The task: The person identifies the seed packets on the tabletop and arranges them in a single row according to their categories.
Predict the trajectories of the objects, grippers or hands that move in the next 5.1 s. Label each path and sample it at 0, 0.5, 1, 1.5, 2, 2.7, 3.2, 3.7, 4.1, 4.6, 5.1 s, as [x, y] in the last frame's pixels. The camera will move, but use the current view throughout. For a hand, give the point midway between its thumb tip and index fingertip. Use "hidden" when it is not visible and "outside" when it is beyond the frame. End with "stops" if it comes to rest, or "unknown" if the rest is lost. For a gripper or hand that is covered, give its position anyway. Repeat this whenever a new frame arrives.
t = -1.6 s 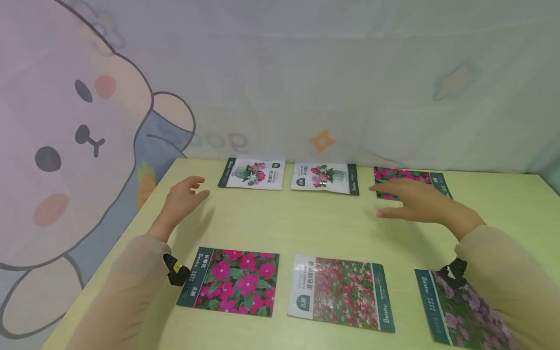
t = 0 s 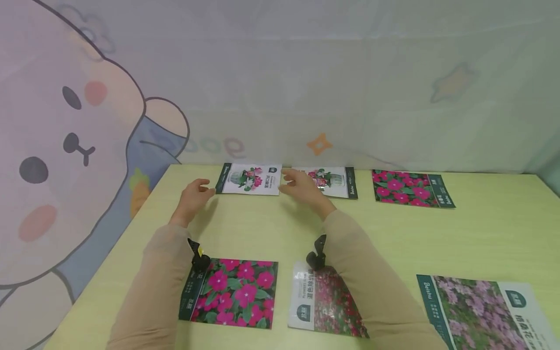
white lotus seed packet: [249, 179] [251, 179] [250, 179] [247, 184] [245, 187] [254, 189] [259, 206] [252, 211] [244, 204] [224, 207] [215, 213]
left hand: [214, 184] [216, 181] [221, 180] [220, 190] [214, 197] [228, 190] [238, 205] [248, 201] [237, 197] [219, 201] [210, 207]
right hand: [279, 178] [276, 178] [271, 180] [275, 180] [273, 181] [279, 175] [278, 180] [271, 180] [268, 187] [247, 209] [239, 213]

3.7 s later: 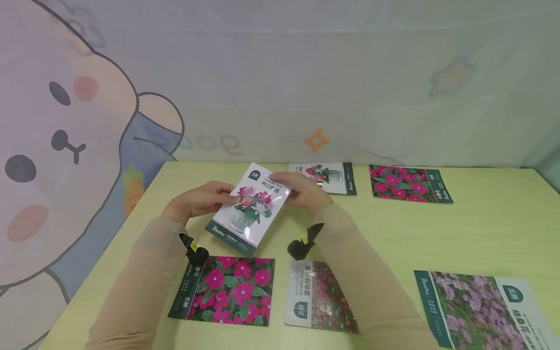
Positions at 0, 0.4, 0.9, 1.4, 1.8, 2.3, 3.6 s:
white lotus seed packet: [248, 208] [240, 201] [220, 205] [212, 211] [209, 214] [211, 216] [216, 216]
left hand: [244, 198] [234, 194] [215, 199] [206, 204] [202, 209] [198, 212] [229, 176]
right hand: [267, 177] [265, 184] [244, 206] [236, 211] [238, 204] [241, 203] [277, 178]

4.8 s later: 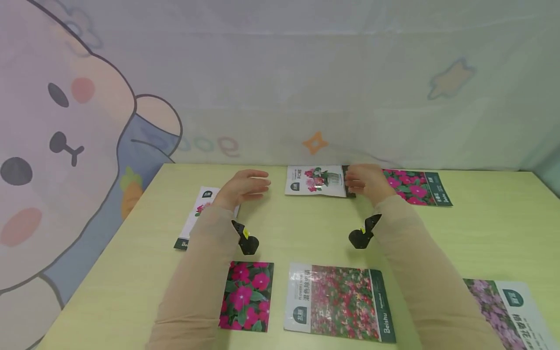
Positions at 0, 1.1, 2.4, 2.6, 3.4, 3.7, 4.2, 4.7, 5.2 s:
white lotus seed packet: [319, 181] [321, 182] [316, 185] [310, 186] [292, 191] [286, 196] [274, 211] [264, 219] [260, 221]
left hand: [267, 179] [286, 182] [284, 183] [279, 176] [278, 167] [268, 180] [259, 196] [247, 201] [245, 204]
right hand: [343, 171] [349, 169] [339, 174] [335, 183] [306, 206] [299, 212] [295, 214] [284, 218] [284, 217]

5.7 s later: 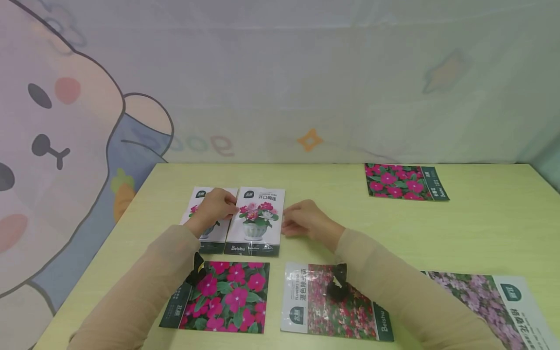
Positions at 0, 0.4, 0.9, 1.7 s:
left hand: [240, 204] [237, 199] [253, 187] [277, 181]
right hand: [282, 212] [281, 212] [292, 204] [317, 194]

